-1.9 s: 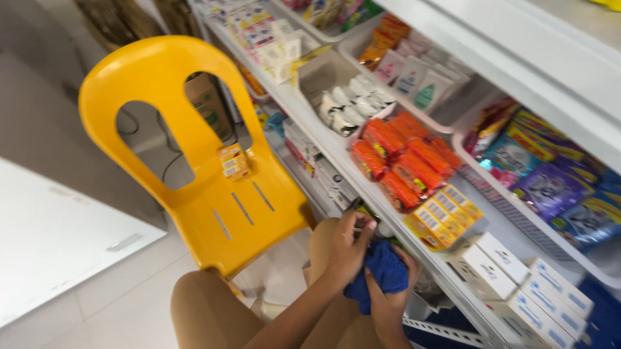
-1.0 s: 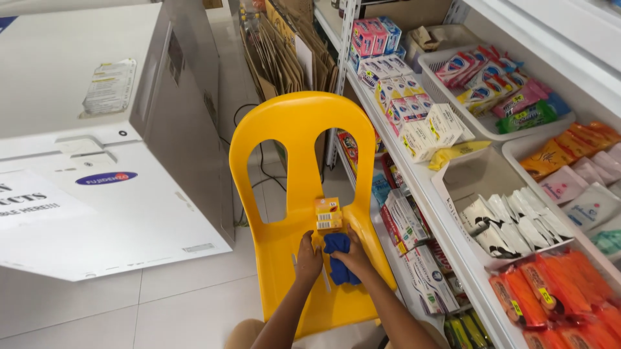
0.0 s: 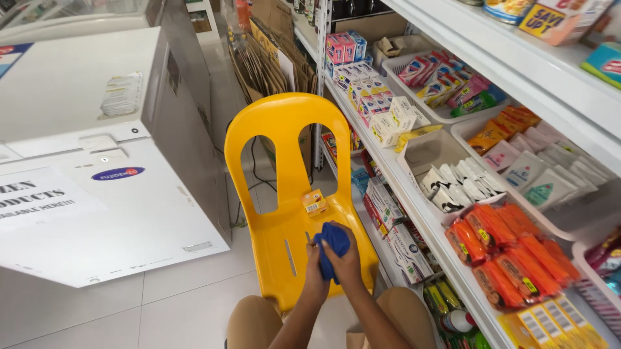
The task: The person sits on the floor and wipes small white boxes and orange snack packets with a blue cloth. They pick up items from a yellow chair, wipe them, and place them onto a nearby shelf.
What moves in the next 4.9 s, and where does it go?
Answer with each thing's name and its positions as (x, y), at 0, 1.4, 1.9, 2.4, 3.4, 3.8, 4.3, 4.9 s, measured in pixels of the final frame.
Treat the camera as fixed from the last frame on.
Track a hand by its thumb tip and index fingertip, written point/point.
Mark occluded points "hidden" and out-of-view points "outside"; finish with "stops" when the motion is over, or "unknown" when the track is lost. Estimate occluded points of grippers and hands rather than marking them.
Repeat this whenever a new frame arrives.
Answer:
blue cloth: (332, 248) (372, 293) (388, 316) (390, 325) outside outside outside outside
small yellow soap box: (315, 244) (344, 288) (358, 303) (376, 309) (490, 338) (515, 334) (520, 328) (520, 328)
left hand: (315, 247)/(322, 239) (358, 290)/(353, 278) (368, 303)/(367, 290) (386, 313)/(383, 279) (494, 346)/(502, 317) (529, 347)/(519, 302) (525, 335)/(511, 307) (512, 339)/(520, 324)
right hand: (321, 244)/(335, 224) (362, 298)/(367, 276) (380, 323)/(378, 291) (392, 297)/(377, 290) outside outside outside outside

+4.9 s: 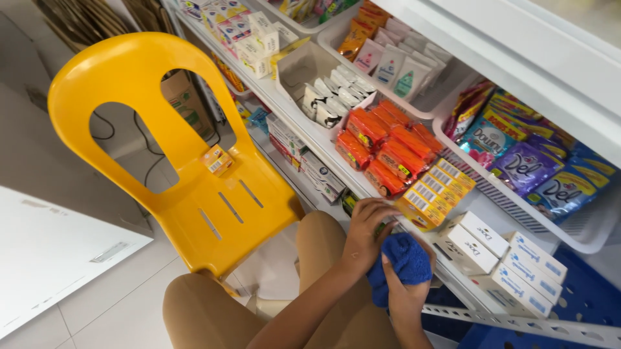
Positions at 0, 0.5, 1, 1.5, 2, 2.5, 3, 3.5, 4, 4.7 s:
blue cloth: (400, 266) (283, 230) (239, 200) (235, 195) (229, 210) (214, 233) (247, 239) (273, 245) (291, 270) (362, 259)
small yellow soap box: (220, 164) (220, 164) (220, 164) (215, 186) (219, 220) (223, 231) (228, 249) (232, 254) (267, 269) (329, 251)
left hand: (398, 227)/(399, 213) (243, 216)/(233, 210) (214, 201)/(202, 192) (214, 193)/(206, 183) (227, 222)/(219, 215) (212, 247)/(213, 229) (225, 254)/(237, 241) (204, 255)/(236, 238) (260, 259)/(253, 245) (333, 259)/(324, 234)
right hand: (384, 261)/(412, 238) (277, 230)/(280, 216) (226, 200)/(235, 168) (220, 198)/(225, 174) (217, 216)/(224, 188) (202, 254)/(208, 203) (231, 251)/(238, 213) (267, 248)/(268, 235) (297, 239)/(281, 244) (354, 249)/(358, 231)

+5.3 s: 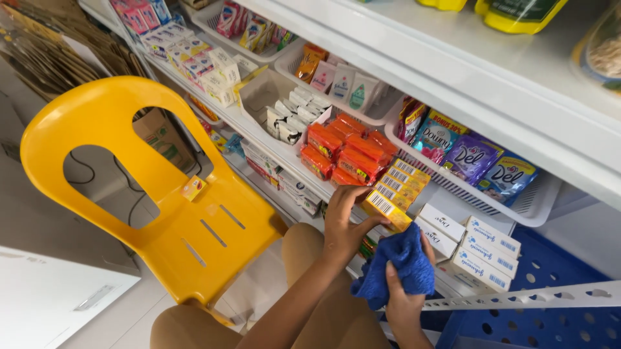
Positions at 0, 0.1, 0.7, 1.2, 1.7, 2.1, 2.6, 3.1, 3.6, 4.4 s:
blue cloth: (398, 267) (408, 258) (423, 230) (403, 247) (266, 244) (229, 228) (216, 226) (232, 246) (204, 248) (212, 281)
small yellow soap box: (387, 210) (395, 201) (405, 178) (394, 188) stops
small yellow soap box: (194, 188) (194, 188) (194, 188) (194, 188) (194, 188) (194, 188) (188, 203) (206, 240) hidden hidden
left hand: (391, 222)/(371, 189) (397, 211)/(377, 178) (381, 186)/(386, 167) (367, 196)/(368, 185) (221, 237)/(215, 231) (187, 228)/(185, 226) (160, 212)/(174, 212) (208, 236)/(196, 238) (224, 257)/(210, 243) (211, 294)/(187, 266)
right hand: (389, 266)/(423, 236) (401, 256)/(429, 227) (422, 220)/(430, 204) (399, 247)/(419, 225) (262, 240)/(263, 237) (219, 223)/(219, 196) (206, 221)/(205, 194) (228, 240)/(228, 235) (205, 248)/(198, 229) (209, 301)/(197, 272)

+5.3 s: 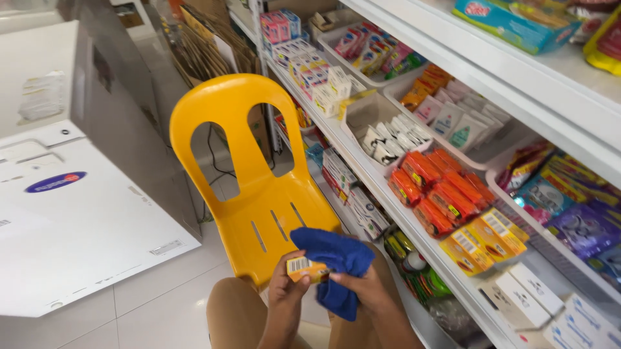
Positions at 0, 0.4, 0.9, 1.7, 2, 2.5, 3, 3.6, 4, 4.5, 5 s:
blue cloth: (337, 264) (376, 274) (454, 300) (499, 305) (499, 301) (494, 292) (444, 293) (397, 255) (396, 239) stops
small yellow soap box: (307, 268) (353, 259) (412, 250) (500, 242) (502, 239) (504, 234) (499, 238) stops
left hand: (311, 281)/(304, 254) (353, 276)/(341, 253) (402, 257)/(407, 238) (481, 243)/(477, 218) (482, 239)/(484, 219) (481, 234)/(483, 213) (418, 246)/(418, 236) (388, 205)/(387, 176) (397, 192)/(398, 164) (401, 188)/(433, 153) (401, 182)/(418, 177)
right hand: (336, 279)/(340, 258) (368, 277)/(375, 264) (441, 308)/(462, 298) (490, 303)/(523, 270) (490, 294)/(538, 271) (485, 286)/(525, 256) (440, 303)/(452, 276) (399, 261)/(419, 222) (397, 241)/(420, 207) stops

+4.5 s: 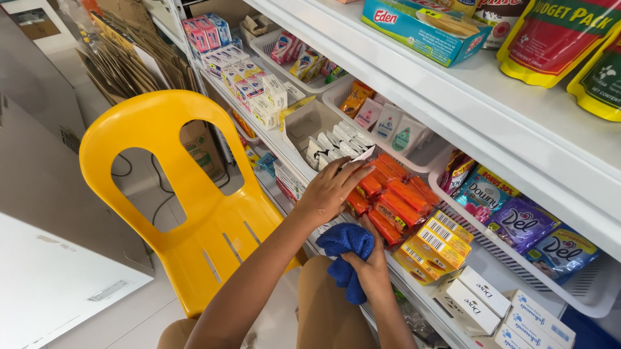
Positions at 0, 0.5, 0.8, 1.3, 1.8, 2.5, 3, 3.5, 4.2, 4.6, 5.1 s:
blue cloth: (345, 254) (347, 256) (346, 258) (349, 261) (358, 264) (358, 274) (361, 268) (334, 273) (300, 270) (334, 270) (372, 258)
bunch of orange packets: (363, 191) (355, 202) (349, 207) (354, 204) (362, 201) (362, 200) (353, 210) (250, 255) (218, 263) stops
left hand: (345, 201)/(369, 164) (343, 197)/(358, 190) (341, 202)/(352, 195) (341, 203)/(361, 191) (345, 202)/(366, 186) (343, 203)/(361, 187) (342, 205)/(351, 189) (248, 274)/(245, 244) (281, 244)/(256, 214) (375, 248)/(373, 181) (385, 236)/(389, 184)
right hand: (346, 257)/(366, 220) (347, 258)/(366, 220) (348, 260)/(367, 221) (350, 263)/(364, 224) (359, 266)/(369, 228) (355, 277)/(357, 237) (361, 267)/(373, 227) (343, 276)/(350, 237) (311, 263)/(300, 258) (339, 279)/(344, 249) (375, 272)/(389, 245)

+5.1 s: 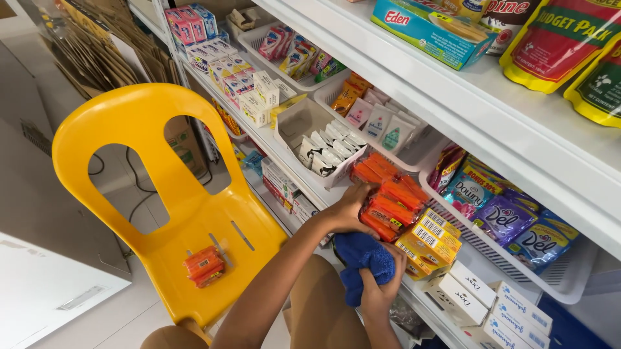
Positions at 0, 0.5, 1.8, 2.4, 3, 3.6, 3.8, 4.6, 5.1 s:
blue cloth: (364, 262) (368, 262) (256, 262) (204, 251) (210, 241) (251, 231) stops
bunch of orange packets: (386, 214) (388, 212) (246, 226) (187, 229) (181, 235) (193, 229) stops
left hand: (373, 237)/(377, 185) (379, 239)/(383, 185) (245, 239)/(240, 210) (202, 239)/(182, 226) (189, 259)/(172, 230) (245, 228)/(237, 211) (302, 212)/(305, 201) (378, 167)/(387, 161) (375, 168)/(374, 170)
right hand: (364, 274)/(378, 247) (366, 274)/(381, 247) (265, 265)/(254, 222) (208, 252)/(194, 223) (212, 243)/(211, 228) (284, 218)/(279, 202) (349, 213)/(361, 197) (384, 191)/(401, 177) (388, 182)/(396, 177)

